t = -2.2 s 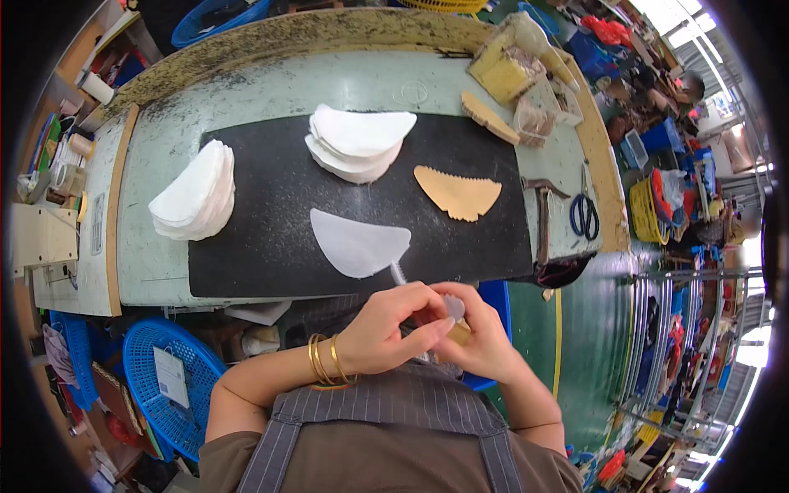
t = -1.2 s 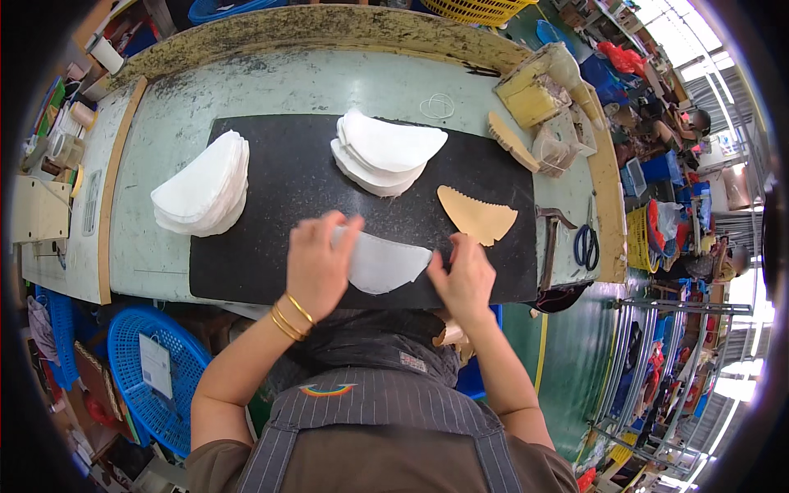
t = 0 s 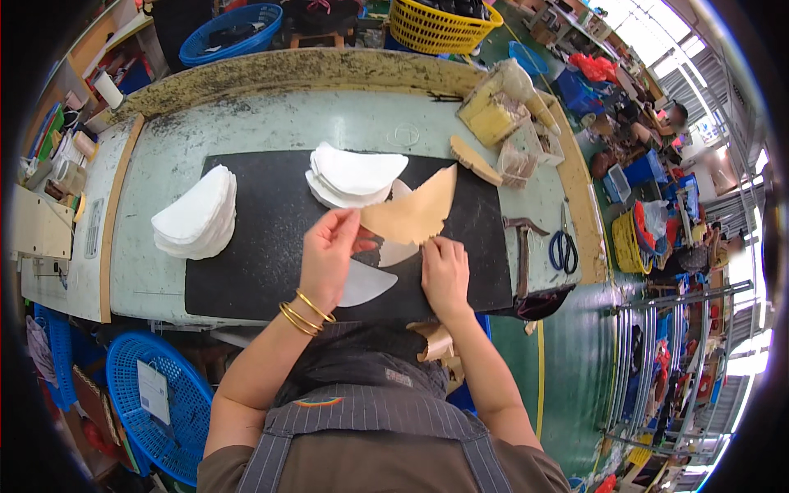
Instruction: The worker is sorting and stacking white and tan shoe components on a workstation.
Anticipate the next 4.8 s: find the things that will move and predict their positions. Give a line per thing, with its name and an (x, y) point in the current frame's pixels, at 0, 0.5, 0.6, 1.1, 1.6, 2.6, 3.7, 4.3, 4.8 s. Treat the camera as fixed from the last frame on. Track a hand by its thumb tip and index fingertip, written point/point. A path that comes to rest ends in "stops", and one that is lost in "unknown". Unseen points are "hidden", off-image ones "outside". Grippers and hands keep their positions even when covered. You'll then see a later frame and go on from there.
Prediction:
white crescent fabric sheet: (362, 282) (362, 282) (362, 282) (362, 282) (362, 282) (362, 282) (329, 313) (197, 217) (197, 217)
serrated tan-backed adhesive piece: (413, 213) (382, 214) (362, 206) (366, 239) (384, 249) (381, 299) (336, 315) (197, 215) (197, 215)
serrated tan-backed adhesive piece: (397, 246) (405, 241) (447, 205) (452, 212) stops
left hand: (355, 217)/(366, 214) (320, 236)/(329, 228) (310, 243)/(319, 235) (372, 260)/(384, 248) (391, 274)/(395, 261) (341, 291)/(345, 264) (317, 326)/(336, 305) (307, 216)/(298, 204) (300, 202)/(298, 197)
right hand: (425, 255)/(427, 240) (413, 235)/(431, 222) (455, 211)/(466, 203) (390, 264)/(384, 240) (401, 276)/(408, 256) (410, 299)/(424, 281) (414, 250)/(420, 244) (366, 197)/(366, 190) (355, 189)/(357, 181)

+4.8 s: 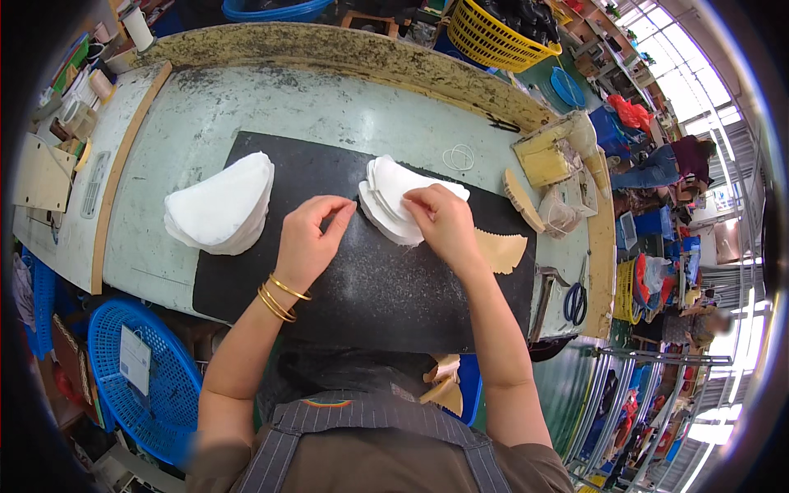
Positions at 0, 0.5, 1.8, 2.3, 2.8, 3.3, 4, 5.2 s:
left hand: (349, 211)/(345, 203) (359, 217)/(356, 213) (399, 189)/(391, 192) (393, 186)/(387, 191) (393, 192)/(385, 203) (397, 196)/(391, 192) (402, 193)/(396, 191) (407, 200)/(399, 199)
right hand: (407, 206)/(410, 197) (416, 203)/(423, 192) (420, 202)/(416, 190) (401, 203)/(404, 196) (403, 205)/(406, 202) (417, 195)/(416, 190) stops

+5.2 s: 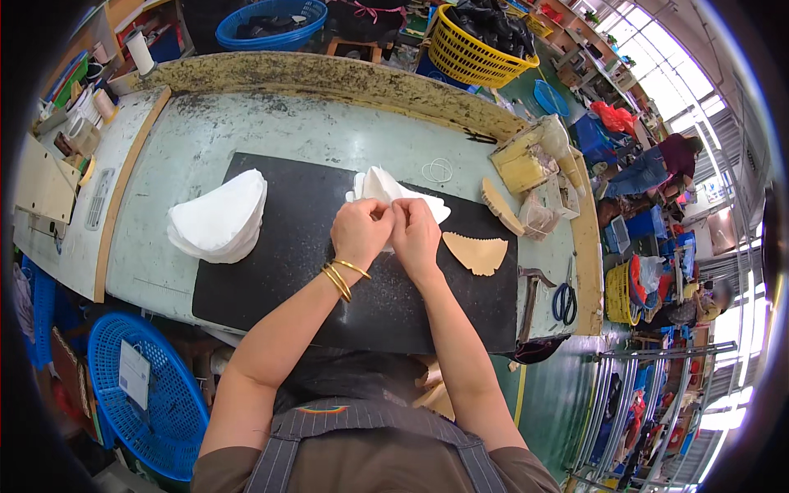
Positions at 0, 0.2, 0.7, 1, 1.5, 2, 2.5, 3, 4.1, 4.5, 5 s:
serrated tan-backed adhesive piece: (476, 253) (476, 253) (476, 253) (476, 253) (476, 253) (476, 253) (476, 253) (478, 250) (451, 278) (480, 287) (452, 381)
white crescent fabric sheet: (394, 191) (398, 188) (400, 187) (397, 188) (524, 235) (403, 291) (403, 311) (382, 305) (393, 314) stops
left hand: (390, 210)/(382, 211) (385, 213)/(379, 212) (384, 205)/(374, 206) (383, 202)/(372, 204) (388, 203)/(367, 190) (397, 293)/(394, 287) (394, 308)/(400, 286) (391, 365)/(397, 316) (443, 304)/(452, 290) (444, 334)/(449, 334) (436, 385)/(435, 375)
right hand: (396, 207)/(400, 206) (406, 203)/(410, 203) (410, 201)/(411, 200) (405, 200)/(407, 199) (536, 246)/(531, 230) (428, 290)/(422, 288) (426, 302)/(441, 271) (460, 267)/(465, 260) (457, 303)/(466, 294) (478, 299)/(468, 296) (436, 401)/(446, 372)

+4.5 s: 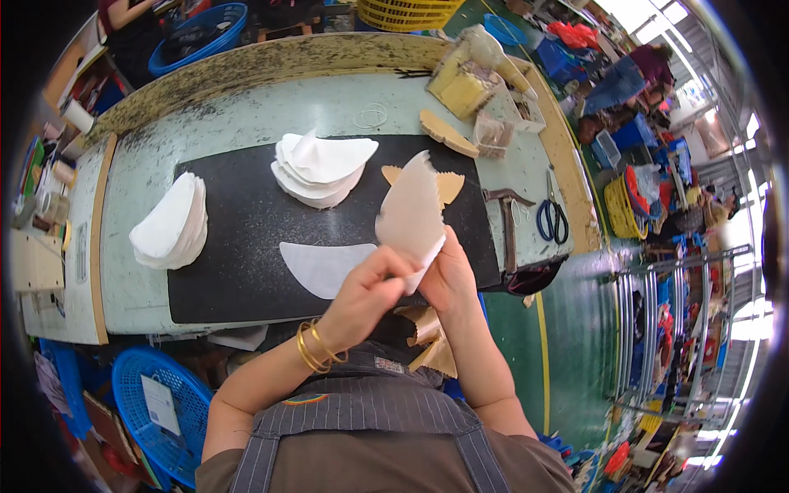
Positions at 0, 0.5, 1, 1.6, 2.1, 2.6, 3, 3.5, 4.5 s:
serrated tan-backed adhesive piece: (412, 212) (409, 327) (328, 265) (332, 266) hidden hidden hidden hidden hidden
white crescent fabric sheet: (325, 266) (325, 266) (327, 272) (328, 269) (324, 267) (285, 266) stops
serrated tan-backed adhesive piece: (441, 185) (441, 185) (441, 185) (441, 185) (415, 180) (379, 205) (290, 233) (333, 248) (316, 257)
left hand: (387, 275)/(392, 273) (391, 335)/(392, 324) (300, 261)/(295, 254) (321, 282)/(314, 250) (314, 259)/(299, 240) (355, 219)/(366, 208) (353, 233)/(371, 225) (388, 265)/(393, 248) (297, 251)/(297, 231)
right hand: (430, 229)/(417, 229) (410, 352)/(414, 318) (350, 262)/(360, 245) (395, 229)/(409, 213) (416, 198)/(422, 199) (378, 234)/(373, 209) (373, 240)/(367, 221) (413, 240)/(411, 236) (348, 252)/(362, 239)

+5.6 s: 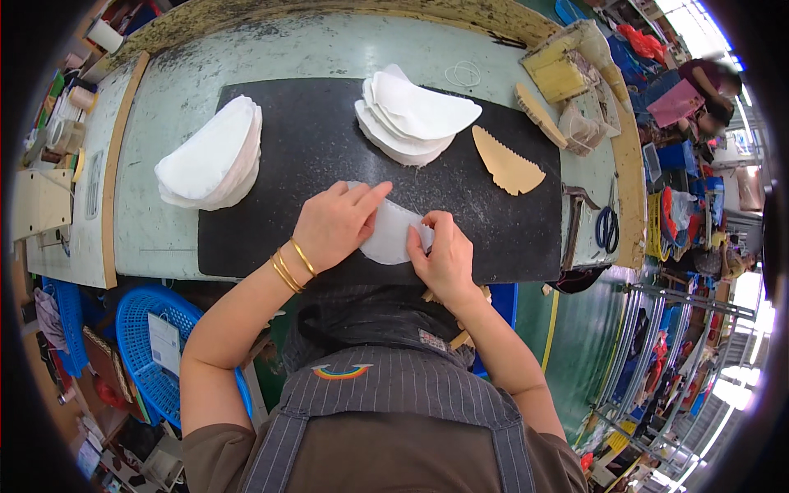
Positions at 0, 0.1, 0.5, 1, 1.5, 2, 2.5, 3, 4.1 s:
white crescent fabric sheet: (390, 230) (390, 229) (386, 238) (210, 163) (214, 158) stops
serrated tan-backed adhesive piece: (392, 228) (392, 227) (390, 236) (215, 158) stops
left hand: (367, 214)/(383, 182) (358, 207)/(376, 177) (381, 279)/(400, 243) (269, 199)/(226, 154) (380, 123)/(381, 113) (402, 111)/(410, 80) (404, 108)/(404, 105) (400, 101)/(403, 104) (367, 122)/(368, 108)
right hand: (412, 232)/(426, 223) (415, 233)/(428, 225) (467, 205)/(476, 199) (409, 139)/(411, 136) (424, 107)/(423, 109) (422, 124)/(429, 101) (429, 109)/(435, 108) (417, 112)/(422, 111) (421, 124)/(414, 109)

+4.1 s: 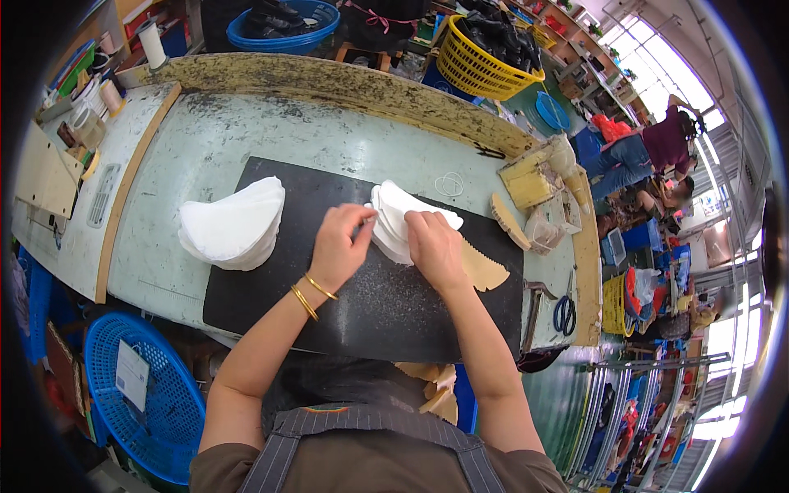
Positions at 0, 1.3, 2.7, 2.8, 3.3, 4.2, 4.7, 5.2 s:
white crescent fabric sheet: (413, 207) (406, 208) (408, 206) (405, 204) (431, 201) (425, 307) (393, 323) (429, 335)
serrated tan-backed adhesive piece: (483, 269) (483, 269) (483, 269) (483, 269) (483, 269) (483, 269) (476, 263) (518, 292)
left hand: (369, 223)/(372, 212) (398, 224)/(394, 221) (398, 223)/(392, 221) (395, 223)/(388, 222) (396, 223)/(384, 225) (428, 312)/(435, 281) (388, 371)/(405, 331) (453, 285)/(460, 277)
right hand: (411, 230)/(408, 217) (410, 223)/(411, 221) (409, 222)/(413, 221) (414, 219)/(417, 219) (454, 212)/(454, 212) (441, 318)/(460, 310) (452, 274)/(460, 268) (456, 308)/(476, 288)

